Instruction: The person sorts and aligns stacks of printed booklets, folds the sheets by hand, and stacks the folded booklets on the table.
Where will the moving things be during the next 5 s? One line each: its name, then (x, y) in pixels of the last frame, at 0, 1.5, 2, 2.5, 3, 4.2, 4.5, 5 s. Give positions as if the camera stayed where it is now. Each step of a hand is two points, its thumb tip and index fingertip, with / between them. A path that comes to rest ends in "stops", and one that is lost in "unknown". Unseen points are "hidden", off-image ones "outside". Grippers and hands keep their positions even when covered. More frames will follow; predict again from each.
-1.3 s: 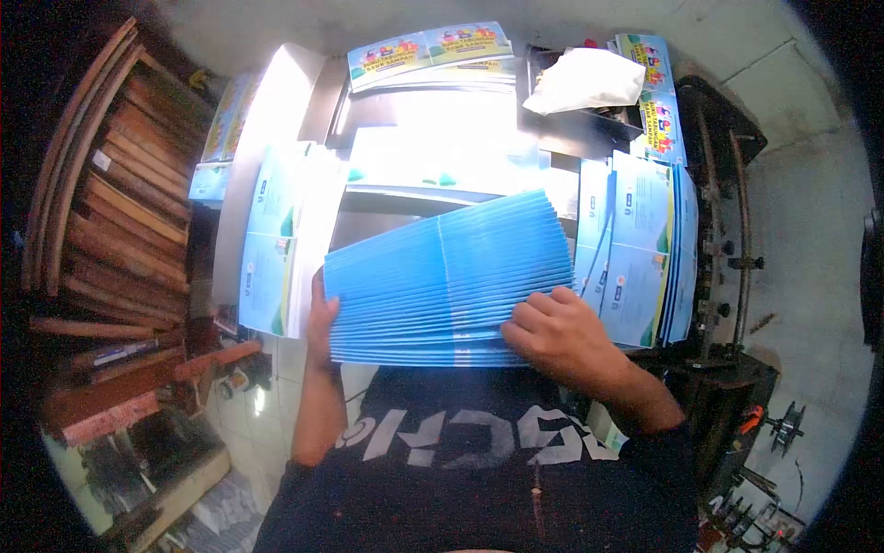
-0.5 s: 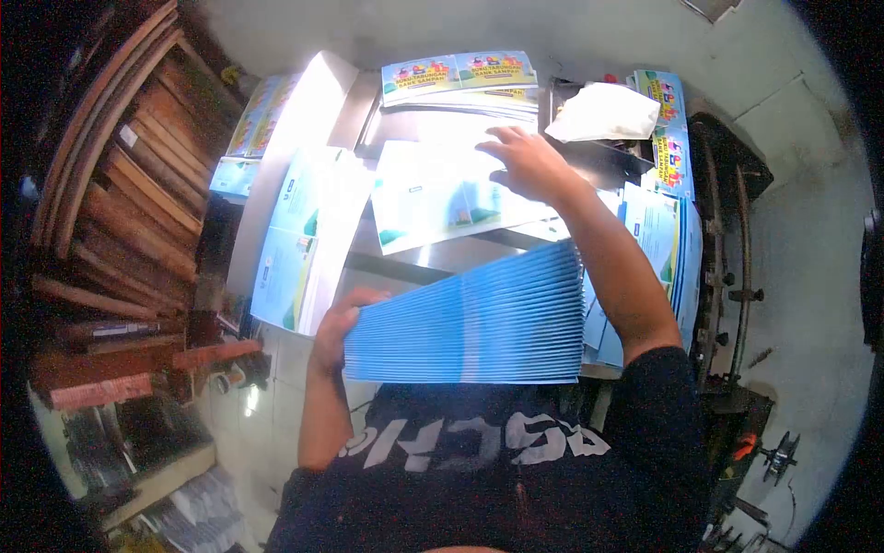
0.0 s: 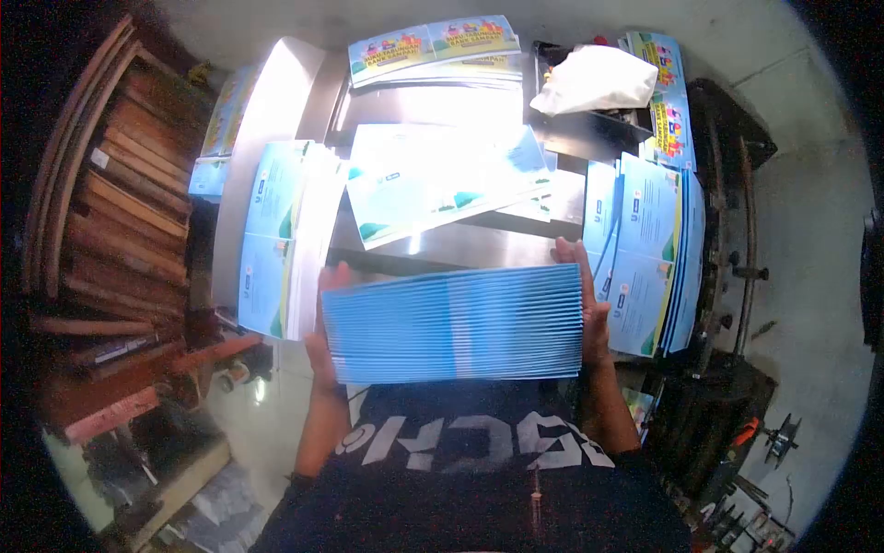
thick stack of blue folded booklets: (453, 325) (435, 316) (431, 310) (418, 350) (421, 345) (462, 312) (454, 312) (463, 277)
left hand: (302, 334)/(335, 276) (373, 356)/(342, 312) (372, 353)/(345, 313) (391, 362)/(380, 348) (396, 359)/(368, 337) (349, 308)/(317, 288) (454, 421)/(432, 390) (492, 369)/(484, 330)
right hand: (613, 310)/(571, 242) (516, 352)/(556, 264) (515, 323)/(535, 266) (440, 337)/(456, 285) (409, 310)/(413, 295) (494, 358)/(477, 317) (493, 357)/(469, 327) (479, 206)/(466, 180)

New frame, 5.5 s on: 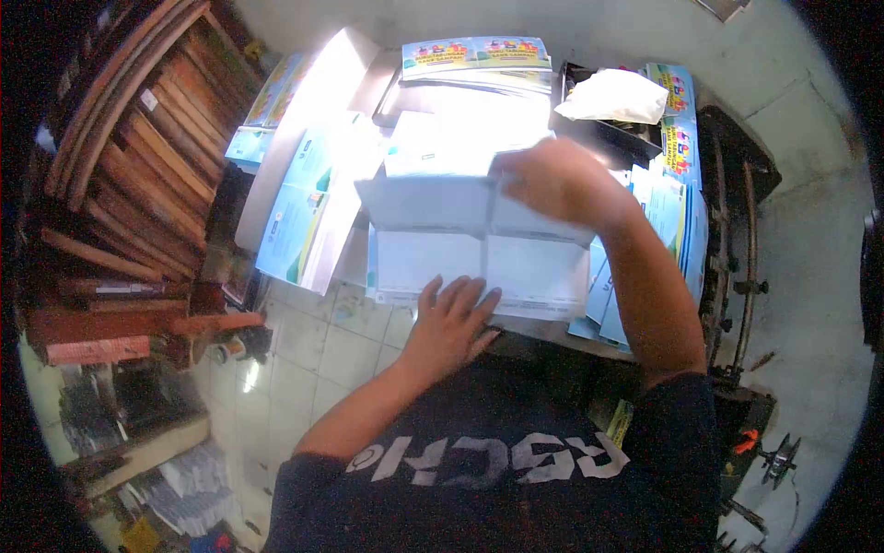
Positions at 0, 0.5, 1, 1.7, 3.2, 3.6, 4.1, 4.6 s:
thick stack of blue folded booklets: (481, 249) (473, 267) (473, 272) (469, 262) (466, 262) (476, 269) (481, 259) (486, 245)
left hand: (493, 333)/(496, 291) (453, 364)/(461, 349) (428, 315)/(408, 281) (456, 326)/(467, 298) (457, 332)/(458, 307) (438, 327)/(439, 264) (461, 281)/(452, 236) (444, 263)/(432, 209)
right hand: (513, 188)/(509, 177) (489, 323)/(482, 266) (510, 308)/(495, 275) (511, 241)/(511, 226) (483, 321)/(460, 275) (499, 330)/(483, 281) (502, 273)/(511, 227) (521, 265)/(532, 224)

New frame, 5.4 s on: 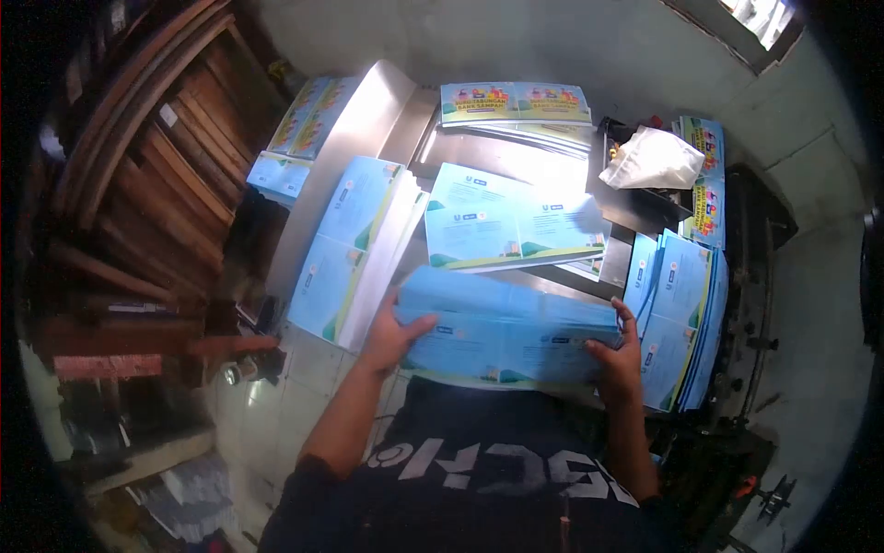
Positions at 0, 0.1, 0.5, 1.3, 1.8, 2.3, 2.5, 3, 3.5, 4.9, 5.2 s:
thick stack of blue folded booklets: (504, 329) (504, 323) (500, 336) (500, 353) (484, 344) (314, 217) (342, 246) stops
stack of blue folded booklets: (677, 318) (677, 318) (677, 318) (677, 318) (677, 318) (677, 318) (677, 318) (677, 318) (677, 318) (684, 314) (646, 315)
left hand: (433, 318)/(417, 290) (425, 329)/(412, 294) (424, 373)/(396, 309) (432, 365)/(419, 321) (426, 364)/(408, 320) (268, 254)/(273, 222) (312, 259)/(311, 251) (312, 253)/(308, 231) (325, 217)/(299, 191) (691, 325)/(678, 319) (672, 318)/(652, 301)
right hand: (583, 342)/(607, 302) (582, 354)/(617, 300) (575, 382)/(614, 312) (580, 389)/(604, 318) (488, 376)/(492, 316) (318, 226)/(346, 221) (348, 243)/(391, 240) (377, 235)/(432, 217) (667, 348)/(704, 332) (680, 339)/(691, 334) (642, 352)/(664, 336)

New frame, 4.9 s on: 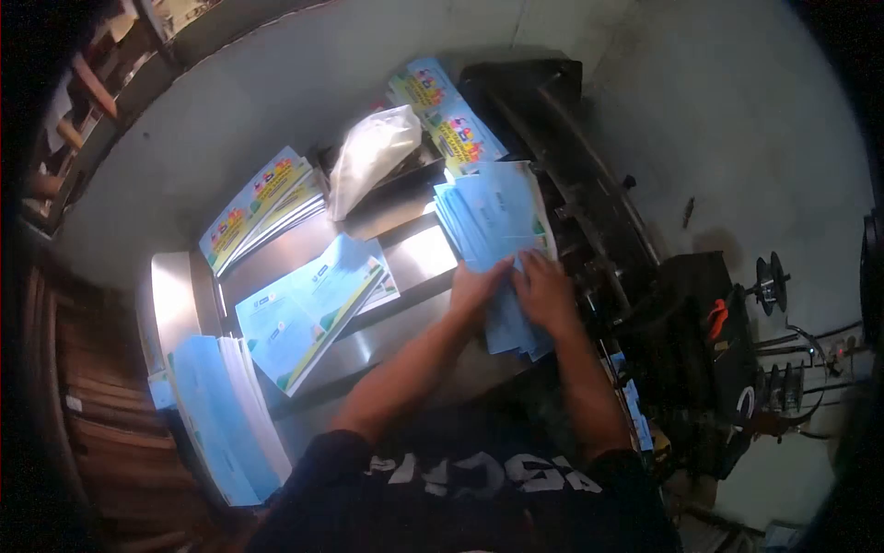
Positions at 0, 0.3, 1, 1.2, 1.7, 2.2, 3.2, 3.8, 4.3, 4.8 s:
stack of blue folded booklets: (500, 249) (451, 292) (385, 390) (389, 401) (387, 418) (380, 407) (373, 405) (396, 421) (385, 413) (393, 417)
few blue folded booklets: hidden hidden hidden hidden hidden hidden hidden (381, 382) (343, 305) (360, 326)
left hand: (505, 259)/(498, 258) (455, 287)/(443, 278) (381, 425)/(359, 363) (386, 429)/(367, 377) (273, 467)/(298, 415) (300, 441)/(294, 405) (299, 440)/(296, 405) (300, 442)/(312, 421) (303, 453)/(318, 439) (310, 483)/(309, 421)
right hand: (512, 274)/(526, 255) (476, 322)/(492, 286) (470, 400)/(453, 332) (453, 398)/(414, 345) (487, 356)/(446, 352) (466, 341)/(450, 300) (434, 385)/(420, 369) (422, 350)/(414, 346) (345, 263)/(325, 239) (474, 406)/(463, 320)

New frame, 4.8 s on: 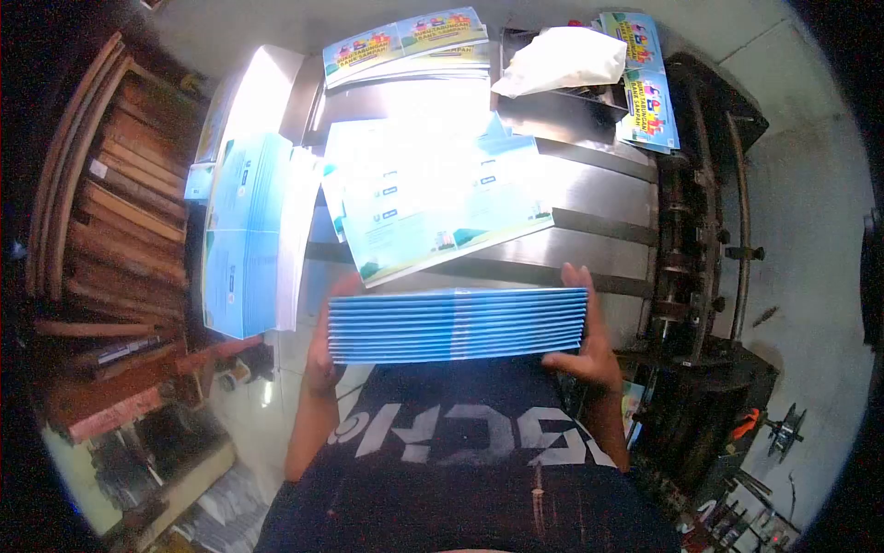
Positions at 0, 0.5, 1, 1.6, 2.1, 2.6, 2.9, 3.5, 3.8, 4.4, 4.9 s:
stack of blue folded booklets: (459, 325) (453, 323) (436, 327) (188, 270) (220, 240) (224, 231) stops
thin bunch of blue booklets: (435, 187) (435, 187) (435, 187) (435, 187) (435, 187) (435, 187) (431, 183) (438, 187) (442, 184) (443, 294) (466, 264)
few blue folded booklets: (449, 218) (449, 218) (449, 218) (449, 218) (449, 218) (449, 218) (460, 203) hidden hidden hidden hidden
left hand: (321, 351)/(352, 279) (369, 353)/(331, 290) (348, 342)/(338, 325) (181, 341)/(187, 327) (203, 311)/(212, 326) (184, 303)/(156, 282) (426, 315)/(408, 266) (429, 292)/(413, 255) (425, 292)/(415, 250) (352, 314)/(299, 246) (389, 315)/(365, 272)
right hand: (541, 361)/(581, 270) (541, 323)/(574, 276) (524, 306)/(538, 270) (186, 169)/(205, 139) (222, 164)/(256, 123) (346, 147)/(346, 86) (444, 204)/(425, 122) (448, 182)/(462, 118) (462, 185)/(453, 129) (471, 304)/(437, 253) (536, 294)/(565, 229)

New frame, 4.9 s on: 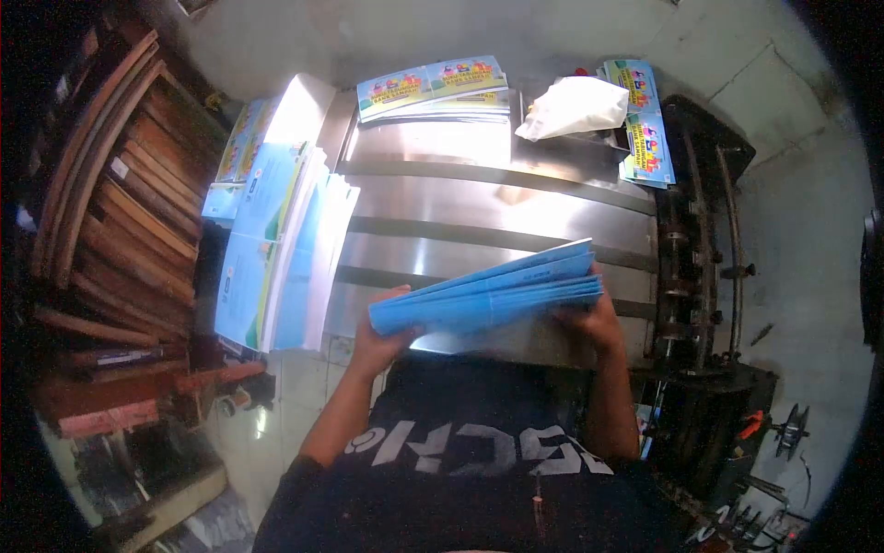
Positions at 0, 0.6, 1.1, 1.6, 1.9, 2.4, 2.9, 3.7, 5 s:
thin bunch of blue booklets: (486, 293) (478, 298) (483, 316) (485, 316) (485, 313) (474, 310) (472, 302) (495, 275) (324, 522)
left hand: (422, 333)/(400, 293) (410, 325)/(401, 310) (409, 331)/(401, 319) (409, 328)/(400, 318) (407, 326)/(400, 317) (402, 322)/(399, 314) (405, 318)/(399, 315) (409, 322)/(403, 305) outside
right hand: (555, 315)/(578, 257) (521, 319)/(530, 290) (529, 317)/(534, 301) (531, 330)/(535, 299) (532, 318)/(536, 290) (531, 281)/(518, 268) (512, 282)/(503, 268) (538, 214)/(539, 211) outside

